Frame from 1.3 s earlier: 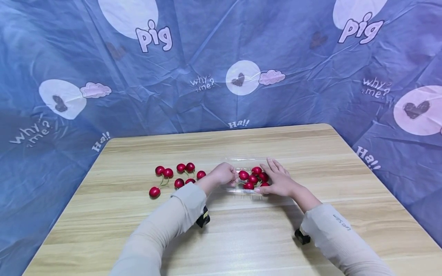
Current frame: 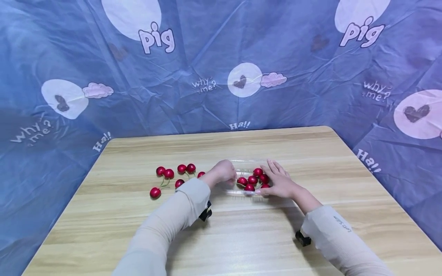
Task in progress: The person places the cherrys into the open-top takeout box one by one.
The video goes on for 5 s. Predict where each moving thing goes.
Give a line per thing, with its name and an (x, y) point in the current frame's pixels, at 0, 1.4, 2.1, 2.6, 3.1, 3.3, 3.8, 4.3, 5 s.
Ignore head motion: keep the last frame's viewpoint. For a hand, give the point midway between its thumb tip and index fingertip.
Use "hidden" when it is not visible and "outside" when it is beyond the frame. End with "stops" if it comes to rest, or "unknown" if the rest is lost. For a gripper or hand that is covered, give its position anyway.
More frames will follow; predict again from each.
pair of red cherries: (202, 175) (202, 175) (202, 175) (202, 175) (209, 181) (210, 180) (211, 178) (210, 167) (221, 163)
left hand: (237, 180) (221, 174) (207, 188) (209, 191) (211, 186) (211, 185) (210, 179) (207, 171) (214, 168)

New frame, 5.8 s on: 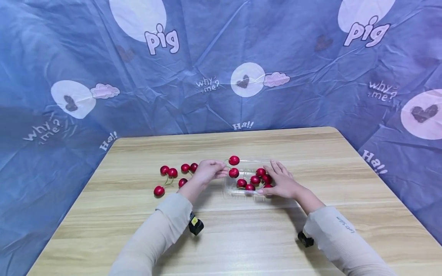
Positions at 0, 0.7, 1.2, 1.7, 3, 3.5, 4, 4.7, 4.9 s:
pair of red cherries: (234, 167) (237, 174) stops
left hand: (229, 166) (236, 167) (242, 171) (242, 167) (229, 163) (221, 167) (209, 171) (190, 177) (186, 181)

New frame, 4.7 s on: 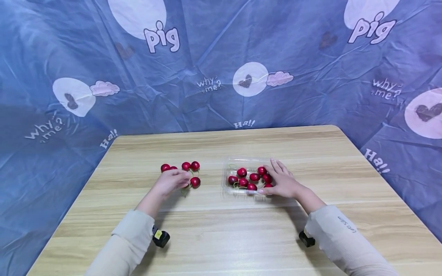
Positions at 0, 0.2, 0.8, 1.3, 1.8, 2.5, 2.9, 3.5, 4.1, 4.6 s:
pair of red cherries: (193, 182) (193, 182) (193, 182) (193, 182) (193, 182) (191, 183) (191, 183) (203, 176) (226, 172) (241, 172)
left hand: (191, 176) (186, 180) (181, 191) (183, 194) (188, 194) (186, 191) (186, 189) (197, 180) (218, 176) (234, 175)

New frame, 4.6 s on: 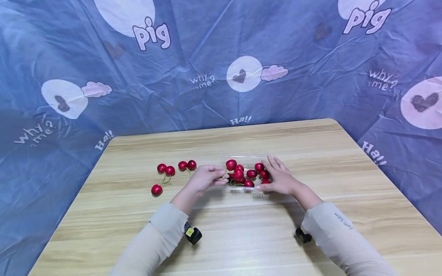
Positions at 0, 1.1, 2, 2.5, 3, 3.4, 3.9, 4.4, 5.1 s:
pair of red cherries: (235, 170) (254, 175) (256, 174) (251, 175) stops
left hand: (229, 173) (250, 176) (250, 172) (242, 171) (229, 170) (216, 170) (201, 166) (183, 167) (163, 172)

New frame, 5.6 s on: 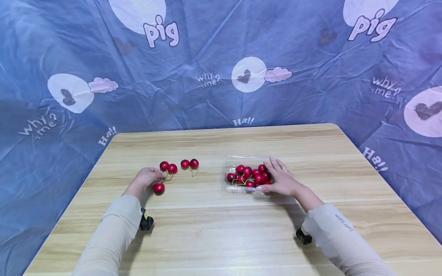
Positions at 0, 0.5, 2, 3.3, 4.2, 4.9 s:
single red cherry: (159, 188) (160, 190) (197, 175) (230, 166) (233, 169) (233, 170)
left hand: (166, 175) (165, 178) (200, 161) (233, 153) (240, 157) (245, 158)

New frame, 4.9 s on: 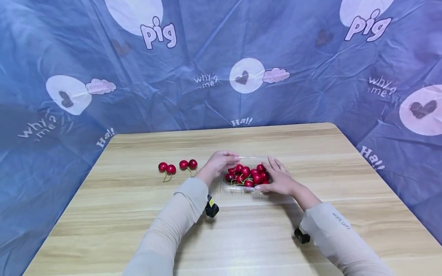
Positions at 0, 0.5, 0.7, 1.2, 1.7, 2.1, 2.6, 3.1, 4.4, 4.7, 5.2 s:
left hand: (243, 158) (244, 161) (241, 160) (224, 160) (199, 163) (186, 165) (172, 170) (165, 173) (168, 179) (167, 179) (166, 175)

